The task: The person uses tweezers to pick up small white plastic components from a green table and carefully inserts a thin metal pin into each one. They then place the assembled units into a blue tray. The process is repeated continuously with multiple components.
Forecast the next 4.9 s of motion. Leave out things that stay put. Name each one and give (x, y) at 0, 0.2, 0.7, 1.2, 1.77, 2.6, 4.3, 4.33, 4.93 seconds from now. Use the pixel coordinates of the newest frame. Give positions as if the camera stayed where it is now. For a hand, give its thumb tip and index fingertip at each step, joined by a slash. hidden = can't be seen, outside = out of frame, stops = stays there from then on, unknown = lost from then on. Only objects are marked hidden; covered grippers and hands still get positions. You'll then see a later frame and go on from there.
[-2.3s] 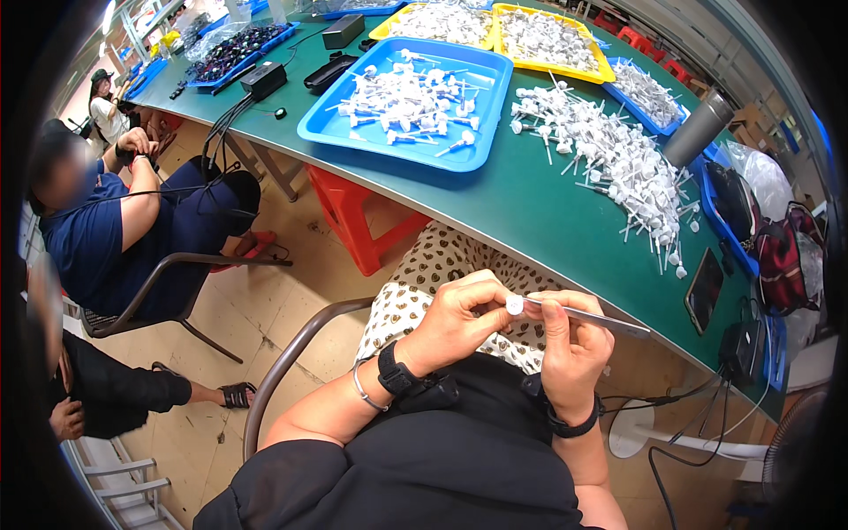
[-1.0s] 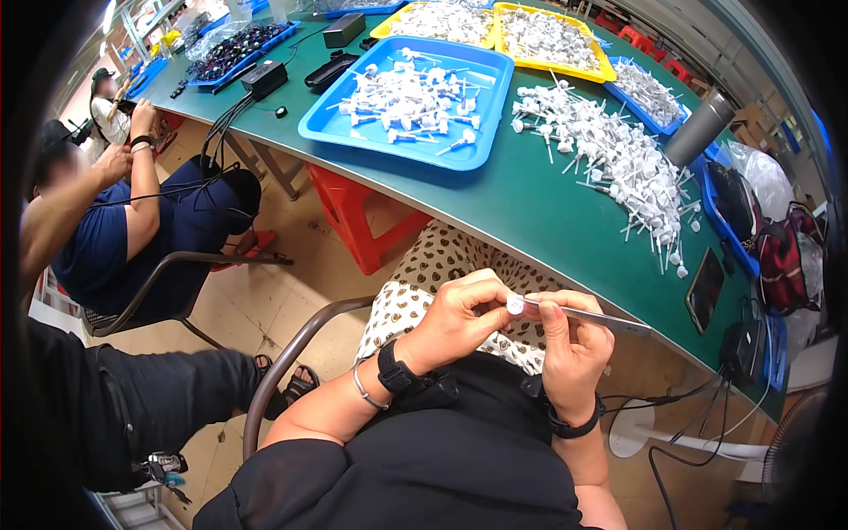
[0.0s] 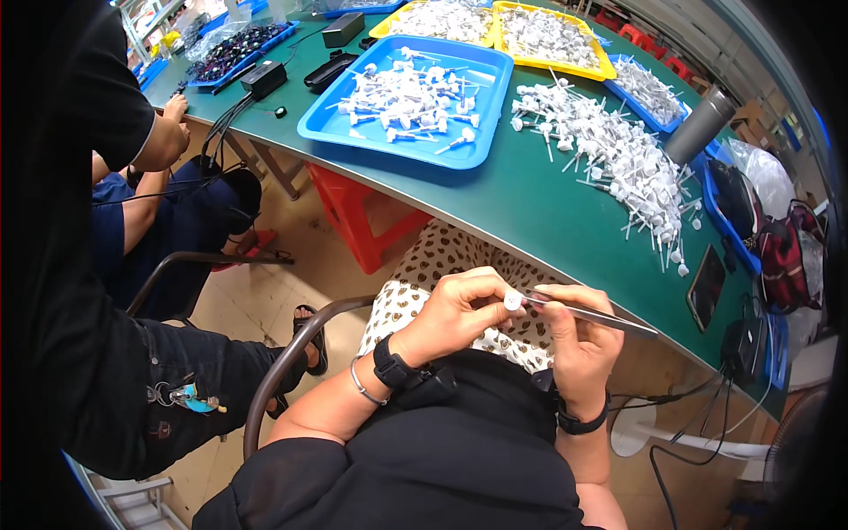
metal tweezers: (591, 315) (607, 309) (607, 312) (599, 306) (590, 307) (580, 315) (639, 305) (635, 305) (596, 311)
white plastic component with stem: hidden hidden hidden hidden hidden hidden (531, 216) (527, 231) (515, 296)
left hand: (516, 307)/(521, 305) (512, 302)/(520, 300) (516, 297)/(525, 290) (517, 301)/(526, 295) (519, 302)/(522, 299) (516, 305)/(519, 302) (546, 219)/(549, 231) (540, 238)/(545, 248) (515, 303)/(521, 300)
right hand: (546, 304)/(549, 296) (572, 297)/(574, 285) (571, 302)/(574, 289) (561, 296)/(562, 286) (549, 297)/(549, 291) (538, 299)/(541, 292) (620, 292)/(614, 280) (616, 293)/(610, 282) (563, 301)/(562, 288)

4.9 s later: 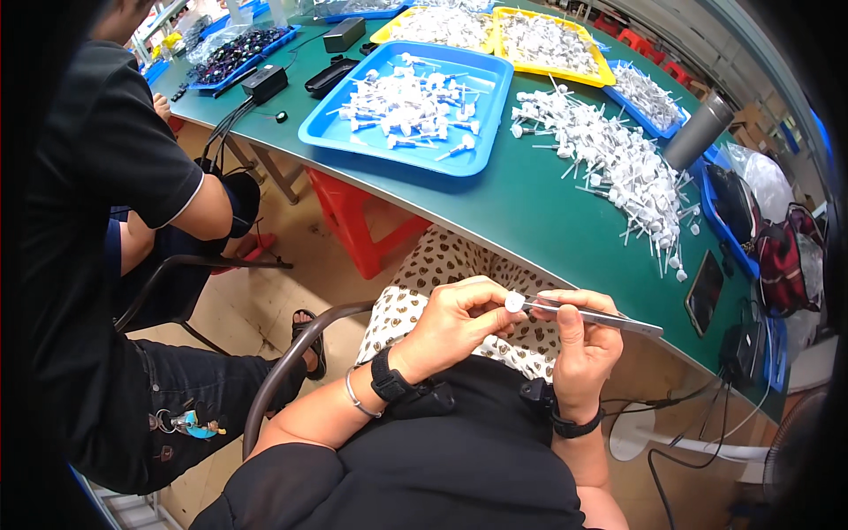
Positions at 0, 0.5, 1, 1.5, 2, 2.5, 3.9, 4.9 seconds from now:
metal tweezers: (595, 317) (587, 314) (584, 307) (583, 306) (583, 306) (576, 317) (580, 313) (572, 322)
right hand: (562, 307)/(561, 295) (547, 305)/(547, 294) (551, 298)/(548, 295) (551, 297)/(548, 295) (549, 298)/(546, 296) (538, 305)/(537, 303) (539, 302)/(538, 299) (531, 306)/(533, 304)

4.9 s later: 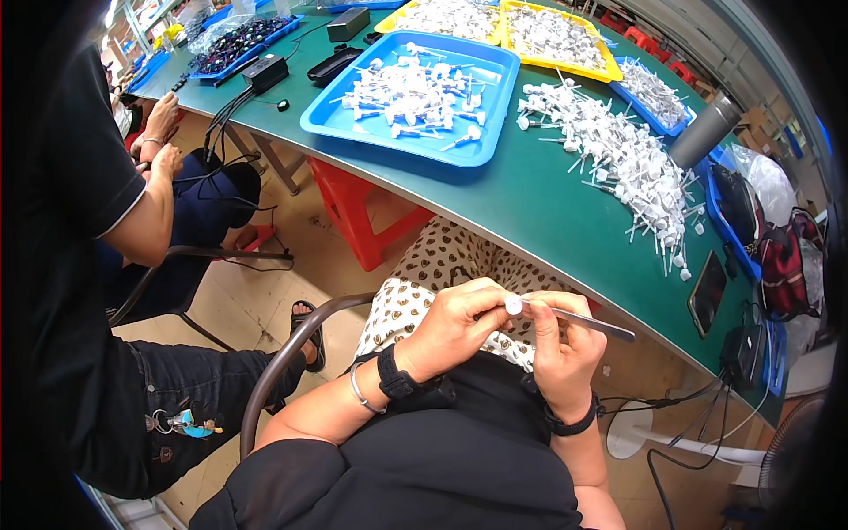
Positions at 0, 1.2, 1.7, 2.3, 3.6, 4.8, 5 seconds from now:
metal tweezers: (578, 319) (582, 311) (583, 312) (595, 307) (708, 312) (716, 319) (714, 319)
left hand: (509, 311)/(520, 303) (510, 310)/(521, 302) (513, 313)/(521, 308) (510, 305)/(520, 301) (581, 176)/(583, 173) (615, 192)/(621, 183) (624, 214)/(644, 196)
right hand: (536, 302)/(538, 300) (539, 302)/(538, 297) (538, 303)/(538, 299) (553, 302)/(553, 292) (702, 301)/(688, 285) (712, 304)/(702, 293) (707, 304)/(698, 293)

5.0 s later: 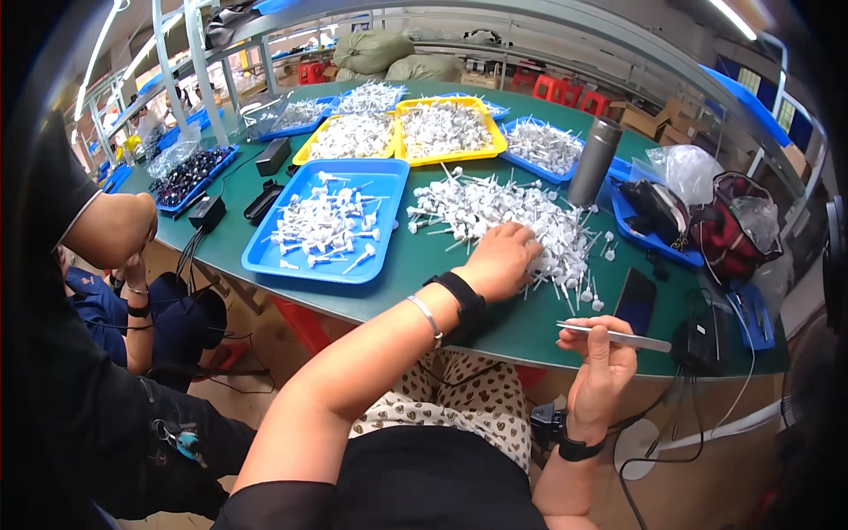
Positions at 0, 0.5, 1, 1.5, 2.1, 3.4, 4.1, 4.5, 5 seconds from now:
metal tweezers: (615, 337) (598, 335) (580, 327) (531, 341) (496, 354) (486, 369) stops
white plastic component with stem: hidden (501, 342) (475, 337) (449, 331) (437, 364) (431, 377) stops
left hand: (524, 273)/(538, 251) (474, 275)/(478, 268) (459, 330)/(484, 310) (447, 318)/(463, 316) (439, 376)/(450, 359) (427, 382)/(434, 370) stops
right hand: (599, 328)/(591, 321) (579, 327)/(571, 322) (566, 319)/(555, 317) (530, 337)/(510, 335) (504, 350)/(482, 348) (450, 369)/(448, 363) (455, 365)/(454, 362) (452, 368)/(452, 364) (449, 370)/(448, 367)

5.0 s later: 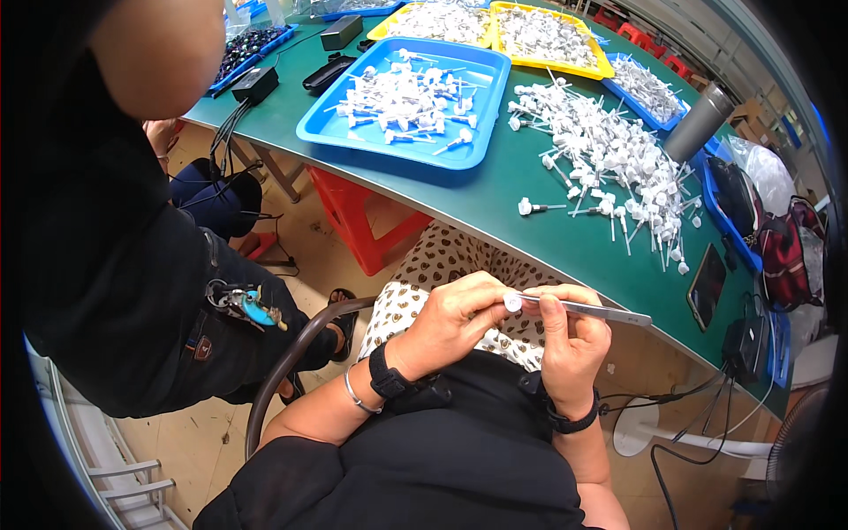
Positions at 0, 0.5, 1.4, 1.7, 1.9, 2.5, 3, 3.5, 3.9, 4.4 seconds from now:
right hand: (546, 298)/(543, 293) (547, 296)/(545, 292) (551, 296)/(547, 293) (540, 302)/(540, 296) (535, 302)/(535, 294) (537, 300)/(536, 294) (542, 297)/(539, 294) (534, 299)/(533, 299) (546, 300)/(546, 292) (527, 304)/(532, 297)

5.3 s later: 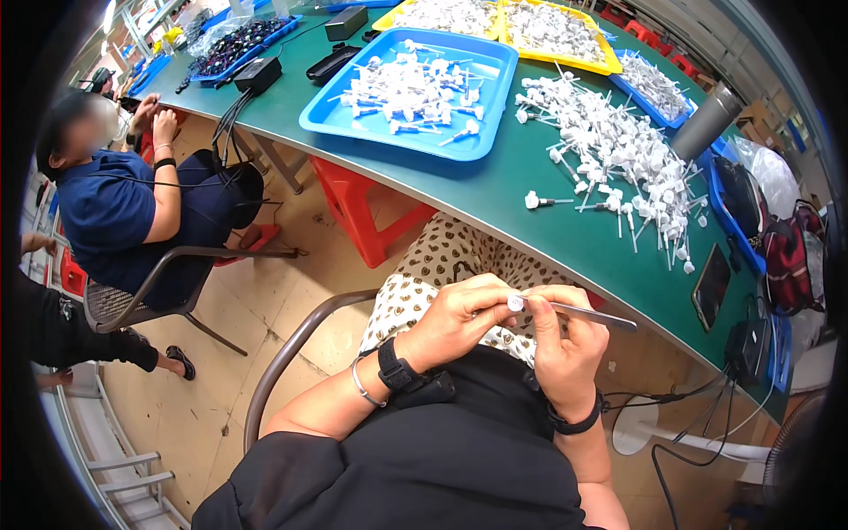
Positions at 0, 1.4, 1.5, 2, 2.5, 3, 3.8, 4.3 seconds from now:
metal tweezers: (579, 313) (610, 301) (624, 300) (655, 304) (645, 300) (594, 302) (585, 308) (587, 304)
white plastic component with stem: (515, 303) (498, 256) (463, 158) hidden hidden hidden hidden hidden
white plastic component with stem: (533, 200) (533, 200) (533, 200) (537, 220) (541, 240) (502, 283) (507, 289) (512, 296)
left hand: (512, 308)/(524, 300) (490, 255)/(504, 243) (458, 171)/(467, 155) (539, 204)/(550, 198) (550, 256)/(556, 233) (512, 294)/(524, 278) (508, 303)/(511, 294) (508, 303)/(514, 293)
right hand: (531, 300)/(536, 296) (578, 290)/(576, 281) (595, 286)/(592, 276) (628, 287)/(623, 274) (634, 290)/(623, 276) (578, 293)/(571, 282) (550, 300)/(550, 288) (548, 294)/(546, 287)

